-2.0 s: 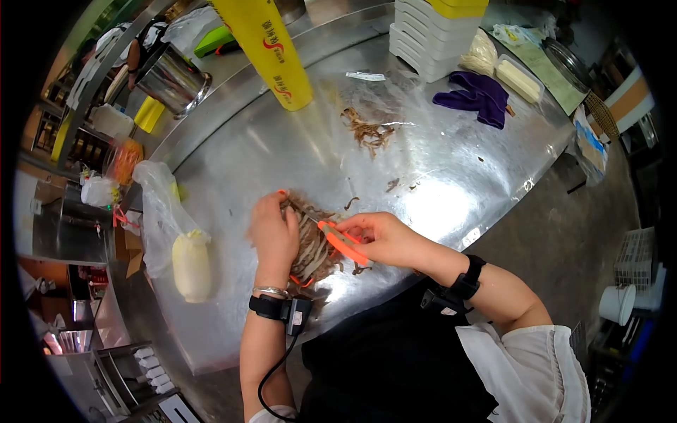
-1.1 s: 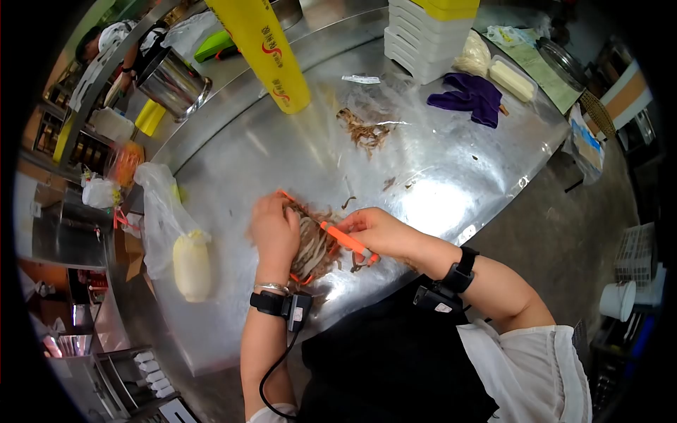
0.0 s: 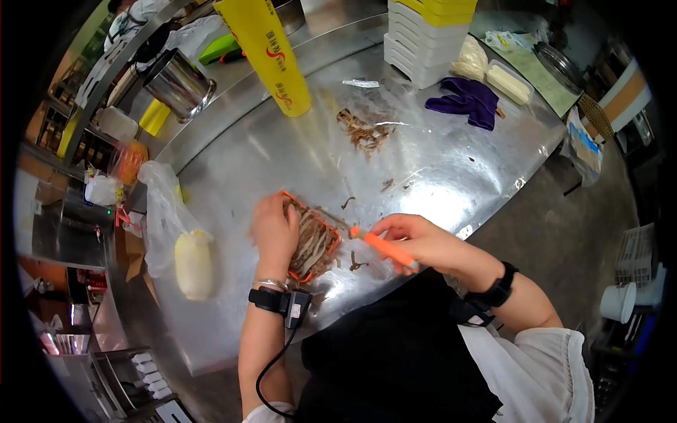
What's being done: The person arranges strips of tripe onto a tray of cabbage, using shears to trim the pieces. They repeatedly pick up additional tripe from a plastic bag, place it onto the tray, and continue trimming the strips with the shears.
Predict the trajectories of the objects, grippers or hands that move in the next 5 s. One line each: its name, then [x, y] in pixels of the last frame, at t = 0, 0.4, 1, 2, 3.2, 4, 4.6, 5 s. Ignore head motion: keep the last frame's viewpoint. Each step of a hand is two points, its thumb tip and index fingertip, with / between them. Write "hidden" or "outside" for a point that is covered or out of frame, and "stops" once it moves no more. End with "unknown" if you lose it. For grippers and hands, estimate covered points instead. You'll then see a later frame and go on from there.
orange-handled kitchen shears: [364, 236] [379, 255] [361, 241] [336, 235] [328, 227] [319, 208] [315, 208] [330, 206]
orange tray of tripe strips: [308, 239] [305, 235] [304, 232] [300, 232] [297, 229] [297, 231] [296, 235] [291, 237]
left hand: [290, 208]/[286, 199] [311, 235]/[306, 219] [311, 239]/[308, 226] [310, 239]/[308, 228] [311, 239]/[306, 227] [314, 238]/[306, 225] [250, 221]/[248, 208] [269, 230]/[260, 211]
right hand: [378, 248]/[369, 238] [386, 269]/[381, 262] [365, 248]/[363, 248] [340, 242]/[339, 237] [325, 233]/[330, 233] [314, 216]/[324, 218] [312, 213]/[321, 213] [336, 218]/[333, 208]

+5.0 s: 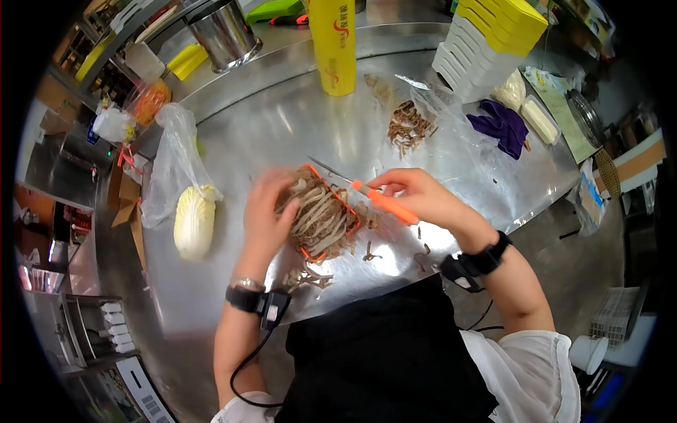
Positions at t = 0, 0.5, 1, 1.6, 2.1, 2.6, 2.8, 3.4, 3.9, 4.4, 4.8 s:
orange-handled kitchen shears: [367, 191] [420, 213] stops
left hand: [294, 202]/[290, 180] [336, 258]/[353, 232] [335, 258]/[328, 246] [327, 248]/[321, 243] [330, 252]/[324, 246] [336, 255]/[326, 245] [343, 256]/[328, 246] [319, 249]/[318, 243] [327, 261]/[326, 249] [324, 253]/[321, 248] [324, 254]/[322, 246]
right hand: [374, 204]/[369, 194] [432, 232]/[430, 212] [357, 246]/[360, 235] [346, 233]/[350, 222] [353, 242]/[353, 234] [351, 237]/[350, 232] [351, 236]/[349, 231] [348, 231]/[348, 226] [355, 239]/[351, 230] [351, 232]/[349, 224] [350, 233]/[353, 225]

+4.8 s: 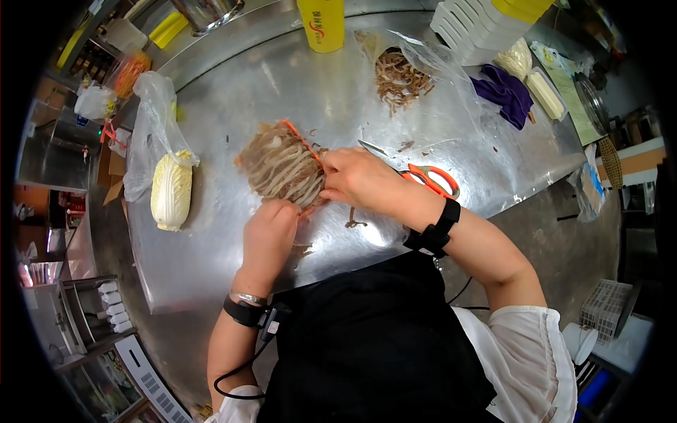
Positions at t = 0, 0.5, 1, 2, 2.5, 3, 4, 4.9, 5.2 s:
orange-handled kitchen shears: [413, 173] [413, 173] [413, 173] [413, 173] [413, 173] [413, 173] [427, 208] [303, 203] [306, 199]
left hand: [300, 221]/[297, 211] [309, 218]/[298, 209] [295, 235]/[279, 222] [290, 217]/[278, 217] [291, 225]/[284, 219] [320, 217]/[318, 202] [233, 184]/[236, 175] [249, 186]/[253, 181] [245, 192]/[252, 183]
right hand: [330, 197]/[334, 188] [334, 201]/[332, 191] [334, 197]/[332, 190] [333, 196]/[333, 190] [332, 196]/[332, 190] [349, 156]/[346, 153] [430, 241]/[426, 191] [304, 214]/[300, 199] [309, 209]/[303, 196]

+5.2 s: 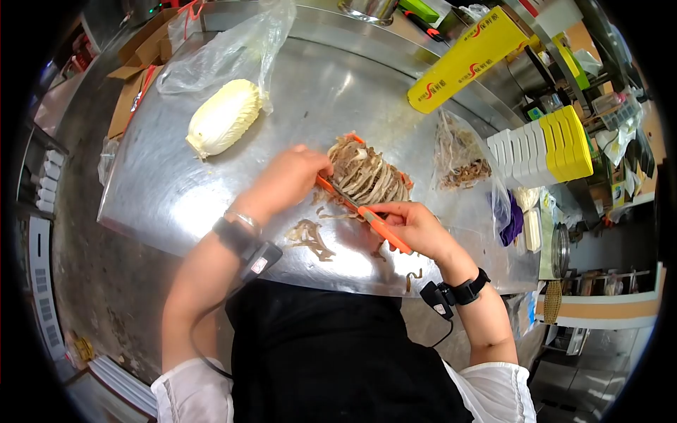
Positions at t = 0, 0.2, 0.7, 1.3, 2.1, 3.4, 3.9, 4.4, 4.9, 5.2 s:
orange-handled kitchen shears: [369, 217] [382, 221] [392, 225] [418, 245] [431, 260] [398, 231] [386, 231] [387, 227] [420, 246] [418, 242]
left hand: [312, 174]/[326, 172] [310, 174]/[326, 171] [312, 179]/[326, 178] [312, 178]/[325, 178] [307, 202]/[318, 197] [321, 202]/[319, 189] [323, 201]/[321, 192] [315, 182]/[330, 178] [309, 200]/[323, 195] [317, 206]/[330, 201]
right hand: [374, 226]/[365, 212] [392, 236]/[379, 217] [402, 238]/[388, 222] [428, 254]/[414, 240] [436, 272]/[425, 257] [405, 242]/[395, 227] [392, 246]/[380, 232] [395, 239]/[384, 225] [427, 256]/[414, 241] [425, 250]/[412, 239]

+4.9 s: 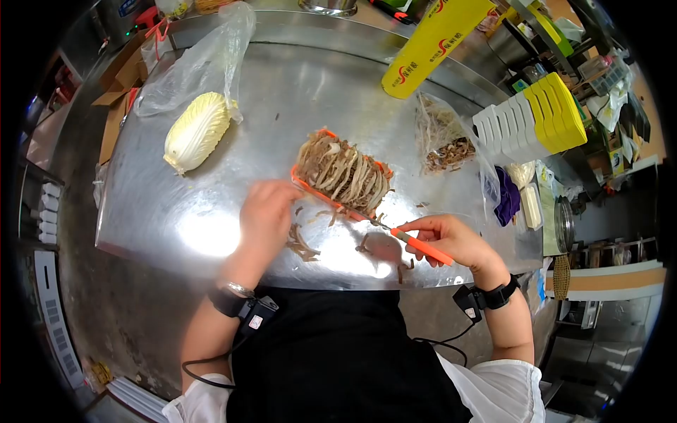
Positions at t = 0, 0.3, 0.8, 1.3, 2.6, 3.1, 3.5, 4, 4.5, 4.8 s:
orange-handled kitchen shears: [403, 236] [401, 232] [403, 229] [446, 242] [447, 236] stops
orange tray of tripe strips: [342, 176] [342, 176] [342, 176] [342, 176] [348, 175] [330, 177] [257, 191] [275, 214] stops
single tripe strip: hidden hidden hidden hidden [356, 240] [356, 240] [350, 239] [369, 235] [293, 244] [267, 191]
left hand: [282, 201]/[295, 195] [290, 207]/[302, 201] [298, 208]/[308, 203] [273, 190]/[274, 178] [298, 170]/[297, 158] [286, 157]/[291, 154] [205, 176]/[216, 166] [217, 179]/[220, 162] [277, 255]/[284, 239] [251, 197]/[251, 193]
right hand: [410, 246]/[396, 232] [408, 240]/[394, 230] [414, 237]/[402, 231] [451, 254]/[451, 240] [423, 255]/[425, 243] [410, 258]/[411, 248] [368, 259]/[372, 248] [390, 244]/[391, 235] [313, 248]/[311, 236] [281, 189]/[281, 185]

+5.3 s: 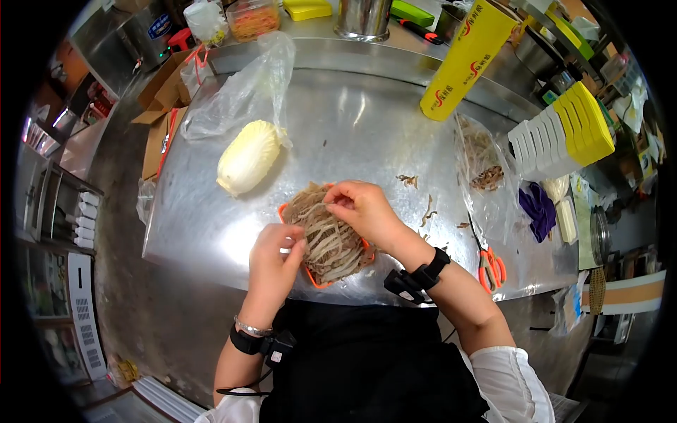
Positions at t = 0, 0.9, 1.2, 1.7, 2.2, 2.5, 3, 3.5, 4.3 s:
bunch of tripe scraps: [390, 252] [390, 252] [384, 249] [384, 218] [442, 251] [438, 247] [431, 241] hidden hidden
left hand: [300, 241]/[301, 231] [264, 238]/[262, 220] [272, 241]/[272, 225] [279, 245]/[279, 234] [273, 244]/[279, 230] [276, 244]/[275, 233] [277, 248]/[279, 236] [277, 248]/[276, 235] [279, 244]/[282, 236]
right hand: [330, 209]/[328, 201] [425, 244]/[437, 209] [383, 261]/[398, 221] [380, 226]/[378, 215] [443, 267]/[455, 238] [421, 241]/[450, 206] [431, 242]/[433, 235] [416, 241]/[425, 226] [476, 216]/[470, 241]

